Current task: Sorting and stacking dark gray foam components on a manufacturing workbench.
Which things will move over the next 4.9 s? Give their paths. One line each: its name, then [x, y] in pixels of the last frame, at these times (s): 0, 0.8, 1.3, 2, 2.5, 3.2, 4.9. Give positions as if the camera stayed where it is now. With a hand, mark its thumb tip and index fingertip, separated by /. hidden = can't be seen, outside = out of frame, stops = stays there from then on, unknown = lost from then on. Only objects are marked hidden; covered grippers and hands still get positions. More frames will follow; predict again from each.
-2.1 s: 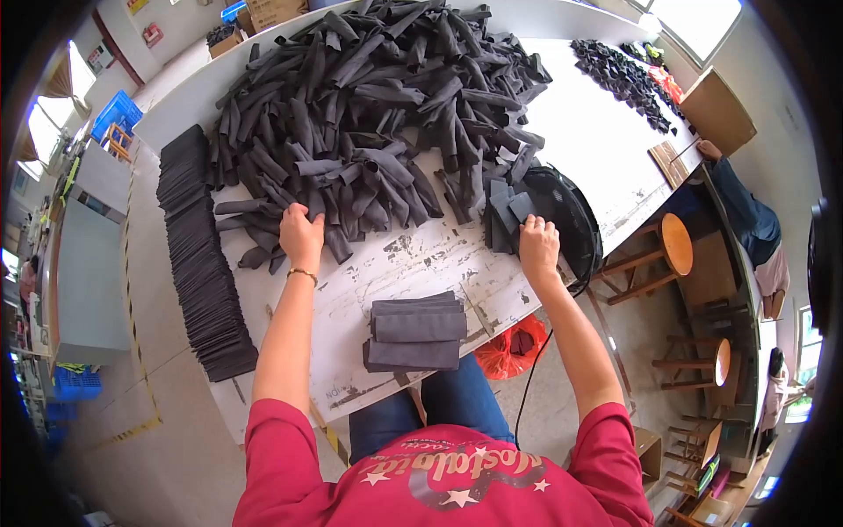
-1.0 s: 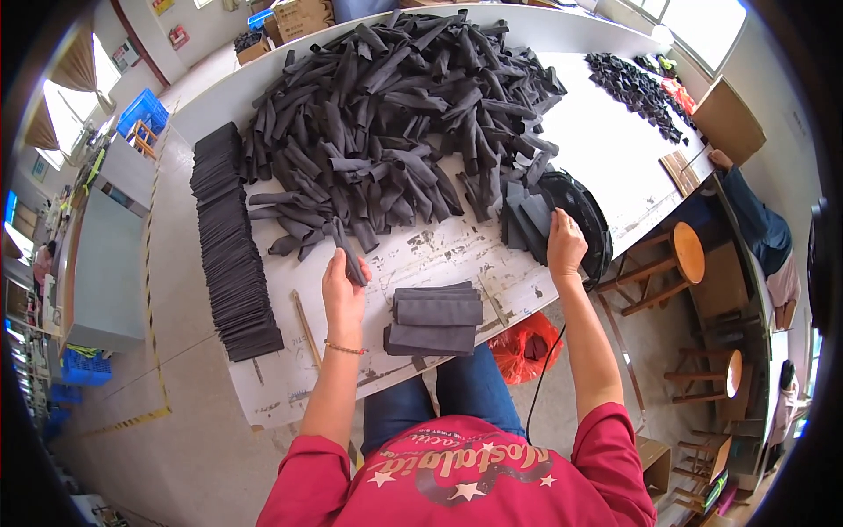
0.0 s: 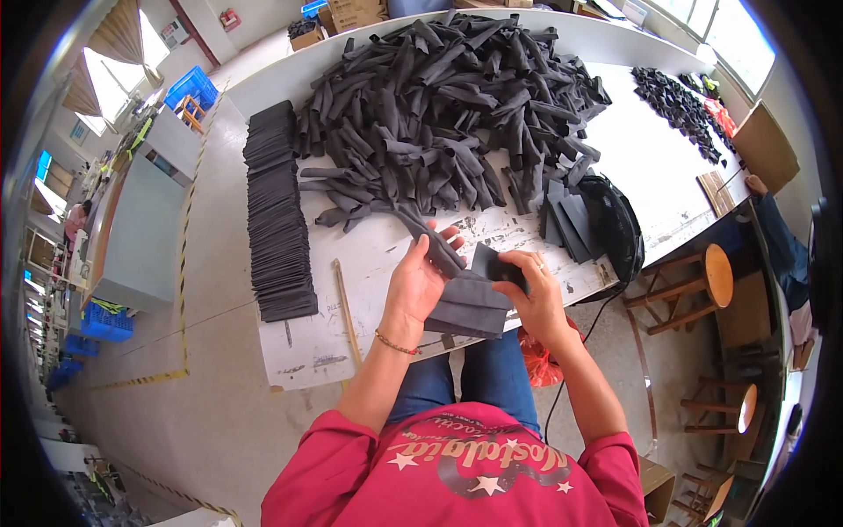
dark gray fabric sleeve: [432, 242] [445, 256] [428, 258] [414, 264] [418, 260] [430, 260] [424, 265]
flat gray insert strip: [498, 266] [509, 282] [478, 292] [464, 292] [464, 284] hidden hidden
left hand: [418, 233]/[440, 225] [448, 247]/[455, 246] [460, 256]/[475, 253] [431, 253]/[448, 247] [445, 258]/[465, 253] [426, 248]/[448, 238] [423, 259]/[442, 246]
right hand: [498, 285]/[505, 263] [500, 290]/[500, 275] [465, 299]/[474, 277] [461, 303]/[466, 286] [471, 297]/[472, 292] [480, 295]/[483, 290] [467, 297]/[466, 295]

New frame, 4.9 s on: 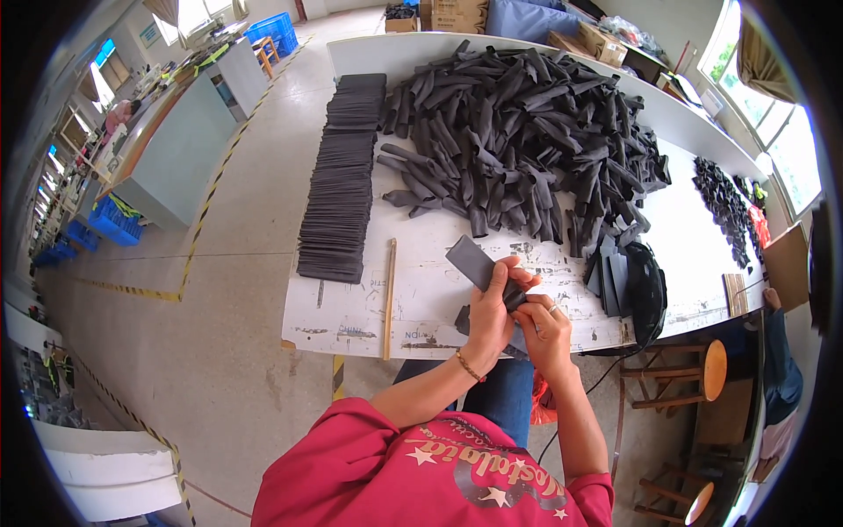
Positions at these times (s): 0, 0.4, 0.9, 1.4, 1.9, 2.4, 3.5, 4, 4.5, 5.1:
dark gray fabric sleeve: [485, 271] [482, 270] [484, 271] [489, 279] [507, 284] [510, 292] [512, 310] stops
dark gray fabric sleeve: hidden hidden hidden hidden hidden hidden hidden [465, 214] [452, 232] [476, 241]
flat gray insert strip: hidden hidden hidden hidden hidden hidden [618, 270] [616, 270] [617, 269] [542, 299]
left hand: [497, 265]/[514, 259] [494, 261]/[516, 257] [490, 256]/[511, 251] [496, 259]/[515, 256] [485, 266]/[492, 266] [486, 274]/[490, 275] [454, 209]/[451, 215] [464, 214]/[455, 215] [442, 233]/[452, 239] [479, 246]/[485, 239]
right hand: [520, 313]/[521, 310] [515, 318]/[519, 311] [534, 298]/[533, 295] [510, 311]/[516, 301] [551, 319]/[546, 313] [541, 308]/[537, 307] [601, 305]/[602, 306] [611, 289]/[615, 285] [620, 279]/[625, 275] [534, 317]/[557, 308]

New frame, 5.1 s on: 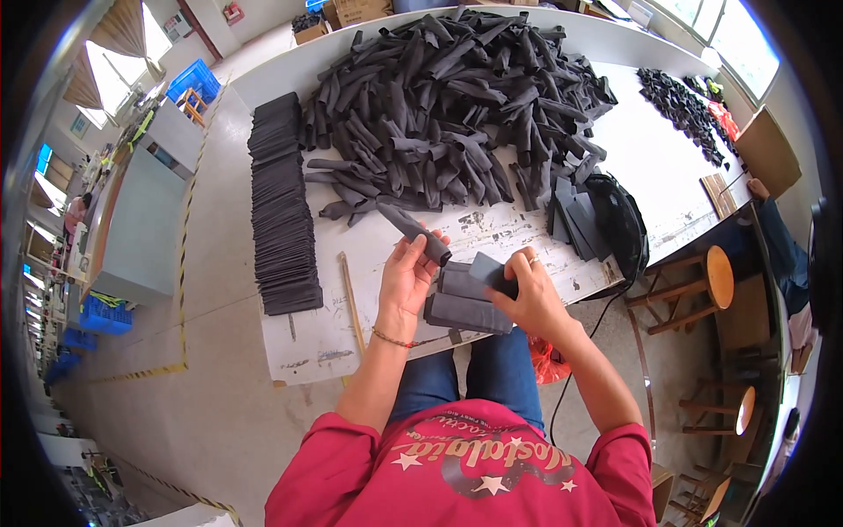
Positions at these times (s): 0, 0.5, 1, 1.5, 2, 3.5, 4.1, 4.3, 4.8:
dark gray fabric sleeve: [414, 232] [426, 241] [436, 247] [436, 251] [406, 260] [396, 266] [412, 274] stops
flat gray insert strip: [494, 273] [498, 290] [501, 283] [509, 281] [468, 291] [463, 293] hidden hidden hidden
left hand: [418, 236]/[423, 226] [429, 245]/[435, 236] [441, 250]/[442, 241] [458, 261]/[448, 238] [445, 252]/[454, 249] [408, 251]/[424, 237] [441, 270]/[460, 257] [444, 268]/[462, 257] [401, 257]/[423, 243]
right hand: [496, 291]/[517, 275] [492, 316]/[509, 301] [495, 296]/[496, 271] [496, 288]/[497, 262] [472, 304]/[485, 284] [488, 313]/[490, 305] [472, 308]/[468, 302] stops

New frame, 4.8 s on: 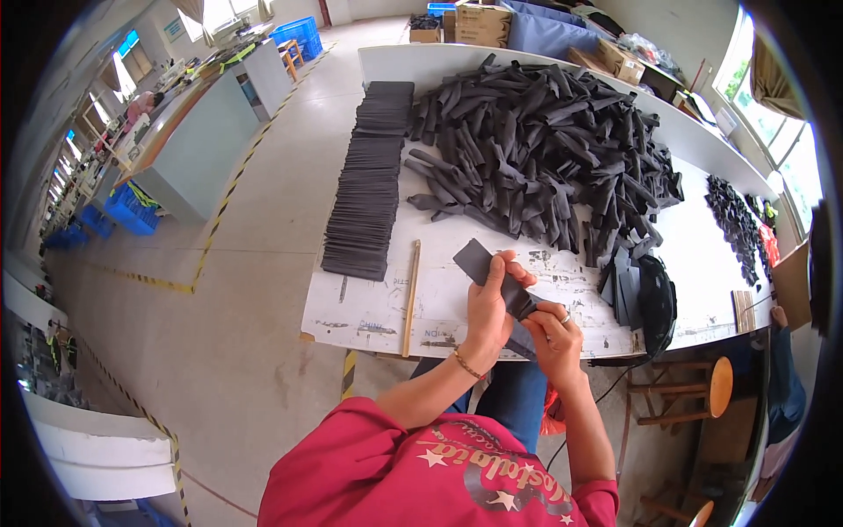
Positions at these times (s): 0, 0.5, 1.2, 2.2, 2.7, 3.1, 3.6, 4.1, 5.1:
dark gray fabric sleeve: [495, 278] [492, 278] [498, 273] [500, 275] [508, 286] [527, 281] [523, 284] [538, 310] [544, 312]
left hand: [495, 257]/[513, 254] [495, 259]/[513, 256] [487, 256]/[507, 248] [477, 248]/[493, 241] unknown
right hand: [529, 322]/[532, 318] [527, 321]/[531, 316] [523, 316]/[523, 310] [514, 311]/[519, 296] [518, 329]/[528, 311] [535, 318]/[538, 300] [553, 309]/[551, 299] [565, 332]/[569, 327] [608, 301]/[611, 292]

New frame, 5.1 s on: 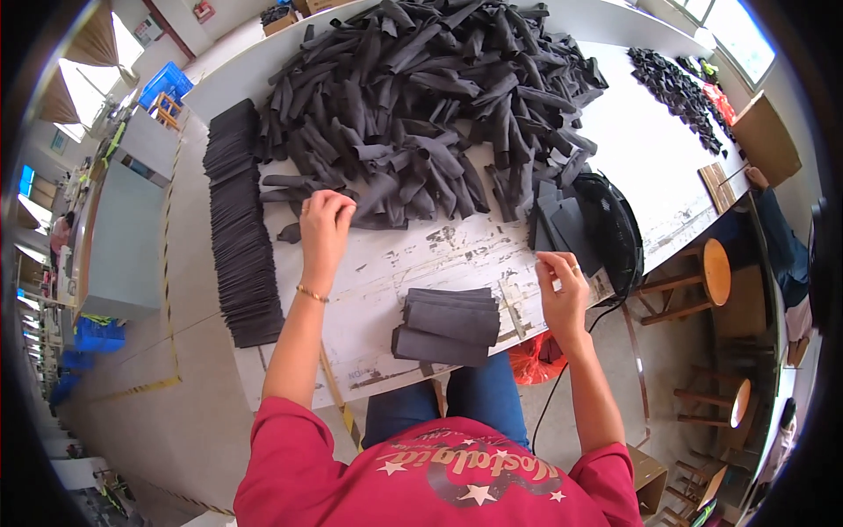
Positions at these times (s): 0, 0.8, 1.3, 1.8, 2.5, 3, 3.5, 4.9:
dark gray fabric sleeve: [369, 200] [454, 289] [450, 347] [435, 347] [398, 314] [395, 310] [419, 310] [387, 308]
flat gray insert strip: [564, 221] [564, 221] [564, 221] [564, 221] [565, 216] [569, 216] [509, 260] [463, 337]
left hand: [349, 202]/[344, 200] [402, 304]/[415, 285] [444, 336]/[458, 325] [415, 314]/[423, 306] [400, 316]/[405, 313] [394, 307]/[404, 300] [424, 315]/[430, 300] [392, 302]/[399, 293]
right hand: [541, 267]/[541, 255] [479, 320]/[476, 316] [458, 330]/[460, 316] [450, 328]/[448, 329] [564, 236]/[574, 227] [566, 240]/[569, 235] [514, 273]/[516, 266] [460, 347]/[452, 334]

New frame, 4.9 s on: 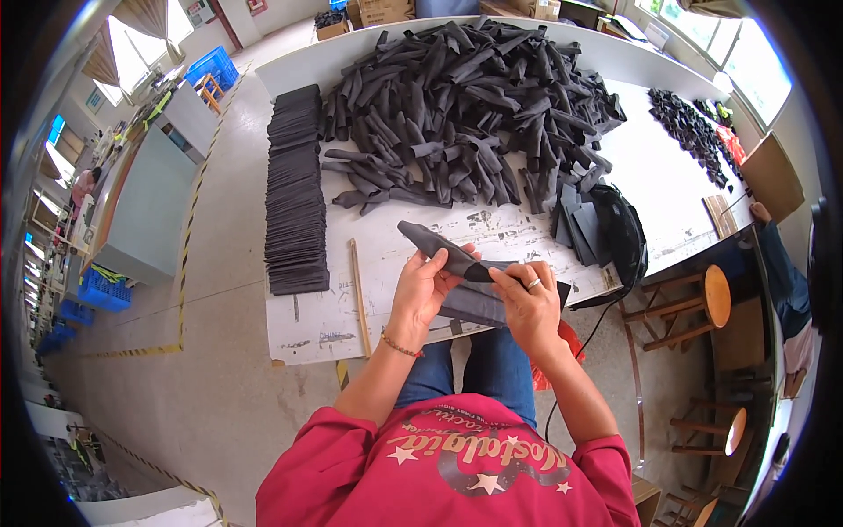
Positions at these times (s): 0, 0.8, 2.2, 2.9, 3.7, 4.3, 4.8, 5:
dark gray fabric sleeve: [441, 249] [423, 252] [410, 261] [408, 258] [416, 264] [417, 265] [410, 262] [408, 262]
flat gray insert strip: [503, 277] [476, 290] [466, 280] [462, 282] hidden hidden hidden hidden
left hand: [445, 247]/[450, 244] [464, 252]/[477, 251] [448, 253]/[462, 256] [415, 243]/[434, 232] [432, 252]/[454, 244] [433, 253]/[456, 244] [413, 246]/[440, 232] [408, 248]/[435, 232]
right hand: [499, 288]/[496, 272] [469, 295]/[477, 271] [464, 297]/[465, 286] [474, 299]/[476, 292] [473, 293]/[475, 288] [474, 293]/[474, 287] [453, 287]/[461, 284] [458, 281]/[463, 283]

